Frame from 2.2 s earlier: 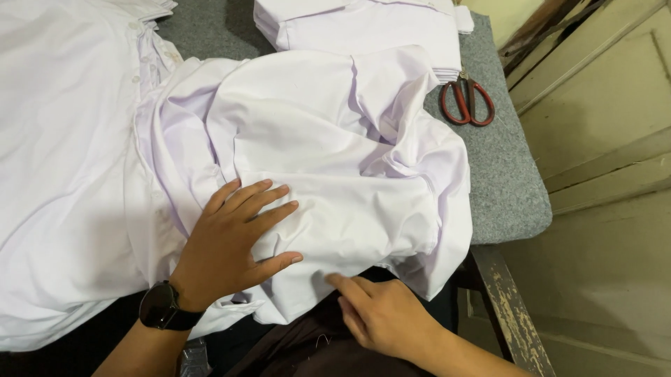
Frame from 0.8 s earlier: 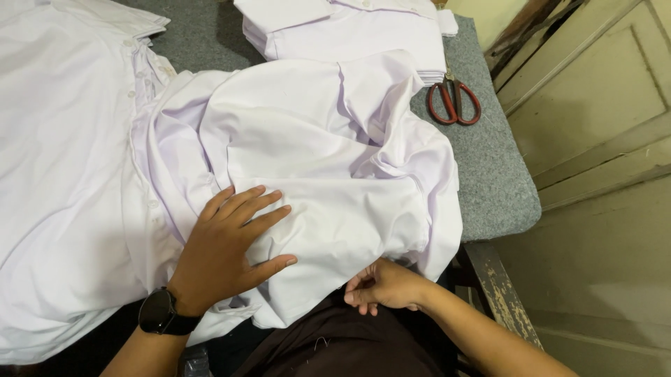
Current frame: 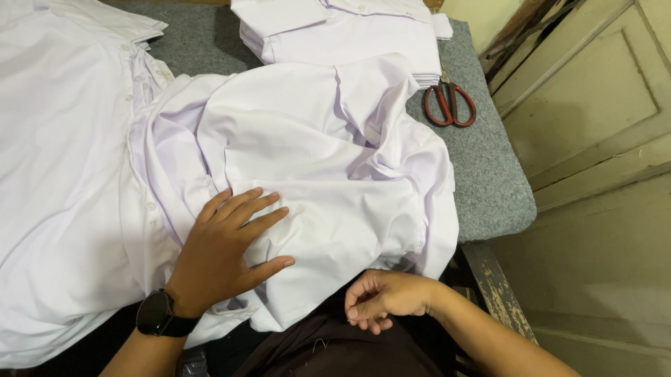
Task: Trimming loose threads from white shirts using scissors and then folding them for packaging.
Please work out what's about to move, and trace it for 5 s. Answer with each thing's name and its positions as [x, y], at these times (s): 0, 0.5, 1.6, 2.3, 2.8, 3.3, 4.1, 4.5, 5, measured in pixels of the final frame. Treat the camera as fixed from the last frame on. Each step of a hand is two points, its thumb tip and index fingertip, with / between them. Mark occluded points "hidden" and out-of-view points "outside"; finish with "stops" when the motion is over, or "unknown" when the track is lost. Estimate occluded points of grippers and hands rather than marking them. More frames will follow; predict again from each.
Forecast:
white uniform shirt with badge: [310, 188] [303, 184] [298, 190] [298, 174] [307, 168] [314, 174] [315, 175] [322, 154] [309, 163]
left hand: [292, 262]/[286, 212] [292, 261]/[284, 212] [198, 262]/[174, 288] [294, 186]/[246, 152] [271, 161]/[244, 119] [291, 214]/[231, 113] [286, 213]/[234, 115] [309, 182]/[310, 136] [365, 211]/[379, 147]
right hand: [350, 319]/[355, 323] [318, 334]/[320, 338] [254, 267]/[260, 213] [347, 173]/[348, 139] [385, 173]/[375, 140] [266, 147]/[262, 140] [431, 99]/[441, 113] [508, 141]/[517, 150] [375, 183]/[372, 166]

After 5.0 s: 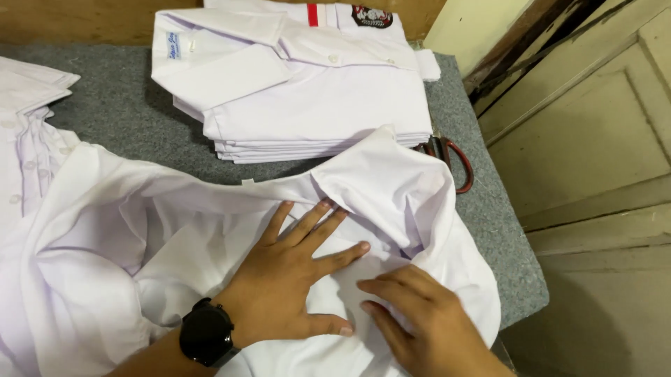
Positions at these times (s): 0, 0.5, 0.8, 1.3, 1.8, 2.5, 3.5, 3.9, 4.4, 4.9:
white uniform shirt with badge: [278, 272] [270, 270] [274, 268] [265, 265] [268, 267] [266, 266] [274, 265] [270, 262] [278, 268] [300, 311]
left hand: [352, 333]/[366, 245] [341, 339]/[353, 232] [280, 272]/[272, 231] [298, 309]/[284, 201] [296, 316]/[268, 183] [292, 296]/[274, 189] [293, 291]/[296, 246] [296, 290]/[305, 226] [212, 188]/[195, 182] [225, 313]/[210, 300]
right hand: [365, 307]/[359, 284] [351, 292]/[351, 293] [536, 228]/[570, 195] [282, 272]/[281, 260] [284, 246]/[282, 245] [486, 195]/[462, 234] [309, 214]/[303, 210] [430, 184]/[440, 218] [401, 203]/[443, 139] [452, 298]/[432, 272]

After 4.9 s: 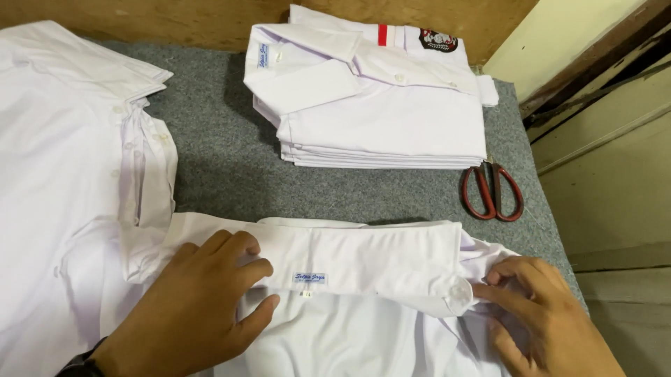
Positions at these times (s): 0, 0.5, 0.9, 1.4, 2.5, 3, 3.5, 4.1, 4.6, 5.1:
white uniform shirt with badge: [341, 309] [337, 297] [337, 296] [335, 292] [320, 290] [307, 313] [301, 318] [297, 316] [288, 318] [312, 307]
left hand: [274, 300]/[261, 286] [368, 320]/[391, 243] [369, 318]/[392, 241] [372, 311]/[391, 234] [291, 322]/[297, 329] [326, 350]/[328, 328] outside/[318, 291] outside/[317, 303] [335, 370]/[343, 349] outside/[460, 321]
right hand: [491, 320]/[472, 292] [387, 301]/[396, 262] [381, 293]/[378, 266] [435, 278]/[457, 277] [495, 287]/[469, 280] [376, 351]/[373, 313] [306, 269]/[303, 269] [298, 269]/[302, 266] [643, 284]/[651, 296] [493, 279]/[506, 208]

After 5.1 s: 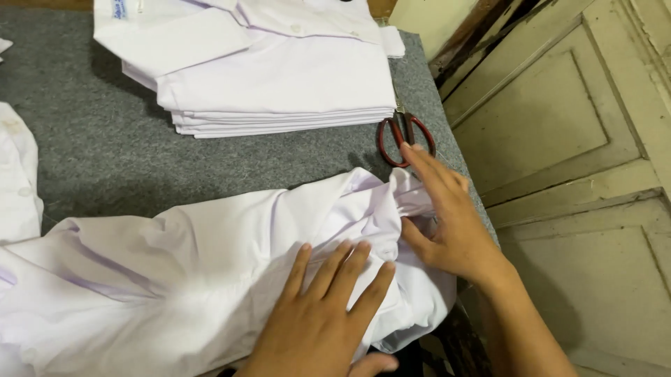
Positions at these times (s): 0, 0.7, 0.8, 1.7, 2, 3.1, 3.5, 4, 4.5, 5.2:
white uniform shirt with badge: [231, 283] [310, 249] [311, 251] [294, 248] [269, 265] [222, 268] [239, 275] [229, 267] [221, 262] [220, 253]
left hand: [387, 349]/[380, 265] [348, 298]/[344, 314] [300, 295]/[316, 334] unknown
right hand: [408, 220]/[409, 150] [429, 272]/[433, 280] [425, 280]/[446, 263] [488, 235]/[474, 253] [416, 239]/[407, 237] unknown

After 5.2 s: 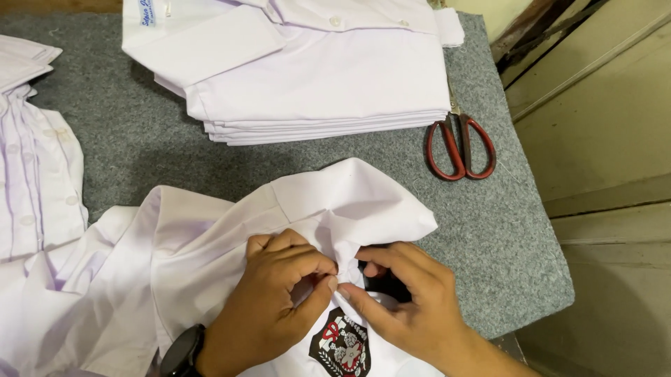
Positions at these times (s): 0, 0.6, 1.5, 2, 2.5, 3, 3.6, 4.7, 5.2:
white uniform shirt with badge: [246, 278] [243, 283] [239, 285] [234, 286] [220, 285] [213, 280] [196, 282] [229, 282] [226, 291]
left hand: [334, 282]/[331, 289] [334, 269]/[313, 296] [330, 268]/[302, 294] [316, 284]/[295, 264] [259, 237]/[290, 220] [278, 238]/[247, 163] [262, 223]/[287, 208] [353, 344]/[401, 334] [353, 307]/[344, 251]
right hand: [341, 288]/[356, 259] [345, 282]/[344, 275] [535, 213]/[539, 218] [375, 234]/[362, 231] [369, 162]/[355, 155] [333, 176]/[331, 180] [276, 213]/[284, 202] [461, 111]/[471, 80] [446, 299]/[443, 254]

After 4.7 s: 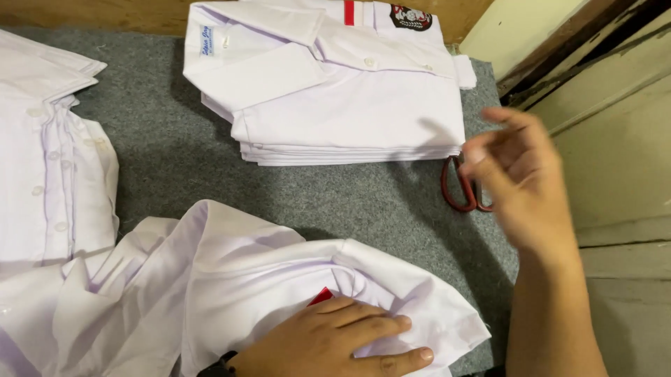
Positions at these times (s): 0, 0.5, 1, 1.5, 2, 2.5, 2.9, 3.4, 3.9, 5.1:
white uniform shirt with badge: [257, 298] [259, 307] [279, 314] [277, 335] [269, 338] [350, 358] [301, 326] [311, 316] [322, 375] [314, 341]
left hand: [375, 365]/[424, 356] [383, 328]/[378, 274] [378, 343]/[385, 257] [355, 366]/[327, 283] [228, 374]/[245, 326] [360, 293]/[296, 224] [372, 302]/[372, 305] [335, 296]/[319, 292] [328, 301]/[396, 261] [309, 244]/[299, 248]
right hand: [480, 151]/[488, 124] [463, 324]/[459, 280] [568, 255]/[567, 286] outside/[389, 353] outside/[348, 375] [558, 307]/[563, 294] [450, 304]/[439, 279] [378, 287]/[396, 269] [403, 342]/[387, 315] [344, 286]/[345, 271]

